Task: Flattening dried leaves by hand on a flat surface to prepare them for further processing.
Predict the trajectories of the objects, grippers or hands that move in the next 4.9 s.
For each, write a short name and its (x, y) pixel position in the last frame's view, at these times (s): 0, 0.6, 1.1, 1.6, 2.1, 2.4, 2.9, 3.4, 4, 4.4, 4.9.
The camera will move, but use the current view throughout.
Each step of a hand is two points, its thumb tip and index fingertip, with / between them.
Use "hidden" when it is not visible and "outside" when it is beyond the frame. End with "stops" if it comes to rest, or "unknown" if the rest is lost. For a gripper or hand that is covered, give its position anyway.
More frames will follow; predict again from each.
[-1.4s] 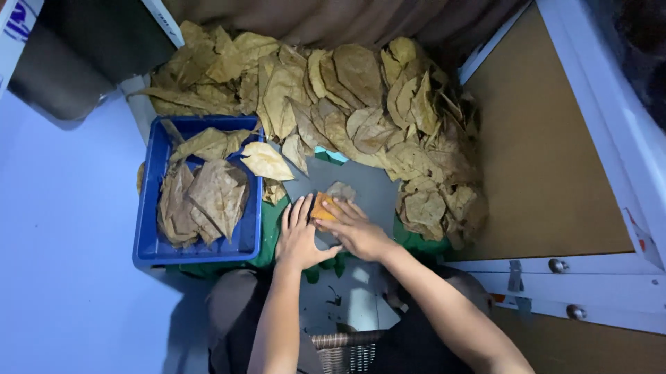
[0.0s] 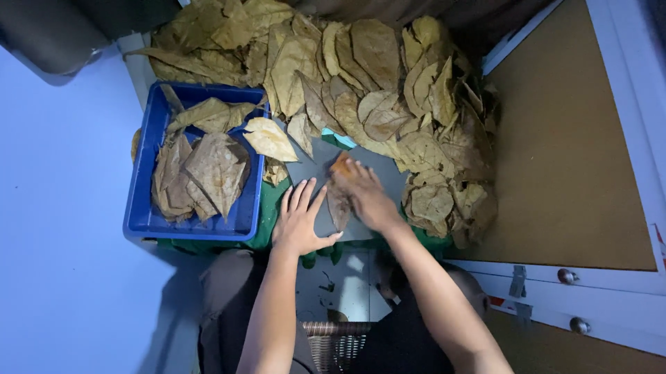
orange and white cloth pad: (340, 166) (341, 170) (330, 190) (325, 194) (330, 181) (345, 167) (331, 182) (326, 201) (329, 192) (348, 170) (335, 194)
right hand: (354, 197)/(334, 175) (354, 203)/(335, 173) (335, 213)/(317, 200) (331, 225)/(316, 207) (339, 211)/(320, 191) (353, 194)/(336, 172) (338, 207)/(321, 189) (332, 229)/(318, 206) (332, 218)/(327, 197) (348, 190)/(345, 169) (341, 217)/(334, 197)

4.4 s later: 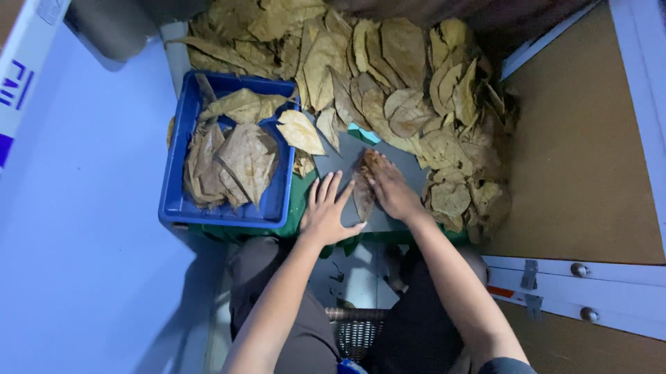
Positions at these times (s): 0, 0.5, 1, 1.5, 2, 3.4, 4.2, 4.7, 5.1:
orange and white cloth pad: (371, 162) (358, 185) (363, 166) (367, 162) (372, 158) (369, 171) (364, 178) (366, 176) (366, 171)
right hand: (371, 181)/(368, 160) (364, 207)/(357, 187) (369, 187)/(361, 170) (369, 183)/(361, 165) (377, 179)/(369, 160) (377, 195)/(368, 171) (367, 205)/(360, 184) (367, 200)/(363, 181) (370, 193)/(366, 174)

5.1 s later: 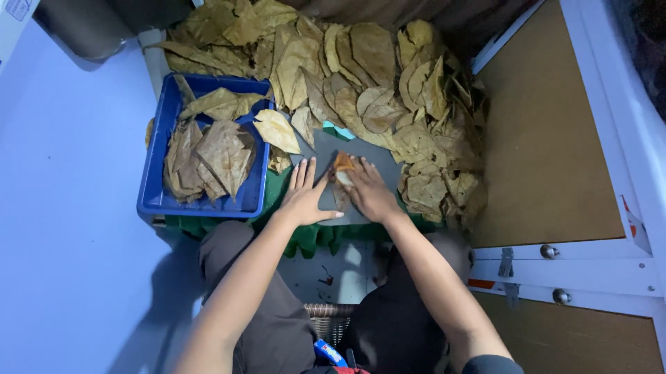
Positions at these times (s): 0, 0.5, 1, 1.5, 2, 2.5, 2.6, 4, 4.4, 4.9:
orange and white cloth pad: (343, 168) (334, 181) (340, 171) (350, 155) (352, 155) (354, 156) (356, 154) (359, 156) (343, 176) (348, 166)
right hand: (348, 189)/(345, 172) (337, 205)/(335, 186) (339, 200)/(337, 175) (355, 180)/(346, 155) (355, 175)/(353, 152) (349, 182)/(355, 159) (353, 176)/(358, 154) (361, 176)/(351, 150) (337, 209)/(328, 186) (335, 196)/(339, 162)

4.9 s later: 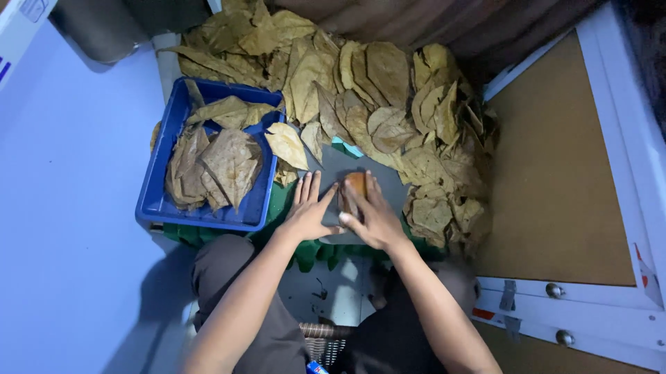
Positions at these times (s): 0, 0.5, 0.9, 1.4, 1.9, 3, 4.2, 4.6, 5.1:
orange and white cloth pad: (356, 186) (367, 174) (356, 179) (346, 191) (339, 193) (336, 191) (337, 187) (356, 168) (369, 166)
right hand: (341, 216)/(347, 181) (360, 192)/(357, 170) (346, 201)/(344, 177) (338, 215)/(335, 191) (333, 218)/(329, 194) (329, 218)/(324, 194) (328, 210)/(330, 185) (341, 190)/(345, 166) (356, 184)/(362, 161)

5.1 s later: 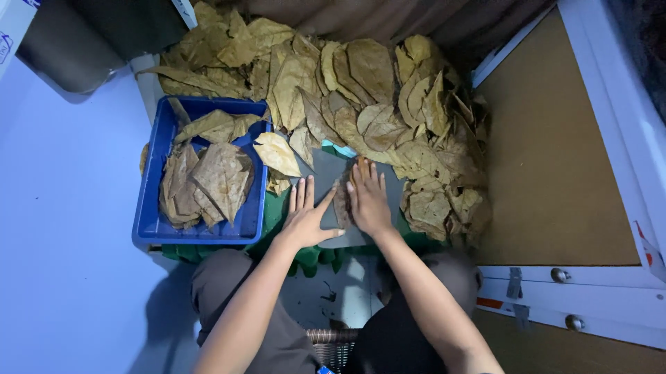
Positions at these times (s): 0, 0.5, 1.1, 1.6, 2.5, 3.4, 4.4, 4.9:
orange and white cloth pad: (361, 167) (362, 169) (357, 169) (352, 170) (334, 191) (359, 168) (348, 174) (336, 188)
right hand: (349, 187)/(353, 163) (351, 187)/(355, 162) (344, 188)/(349, 166) (338, 191)/(341, 168) (322, 218)/(321, 192) (348, 187)/(351, 164) (336, 194)/(336, 172) (329, 212)/(325, 186)

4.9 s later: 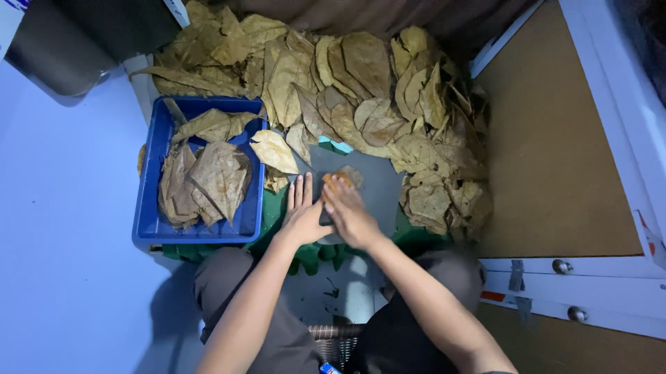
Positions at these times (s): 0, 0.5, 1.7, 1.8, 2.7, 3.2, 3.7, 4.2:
orange and white cloth pad: (334, 184) (330, 193) (377, 170) stops
small brown dried leaf: (350, 179) (350, 179) (350, 179) (350, 179) (350, 179) (350, 179) (340, 191) (338, 191)
left hand: (340, 226)/(328, 187) (332, 224)/(324, 195) (340, 229)/(328, 185) (340, 229)/(328, 185) (341, 226)/(328, 184) (341, 226)/(329, 184) (332, 202)/(328, 183) (330, 194)/(321, 205)
right hand: (328, 208)/(323, 183) (321, 218)/(317, 193) (358, 194)/(366, 164) (357, 199)/(365, 165) (352, 204)/(360, 163) (350, 202)/(352, 166) (354, 190)/(348, 183) (354, 186)/(351, 193)

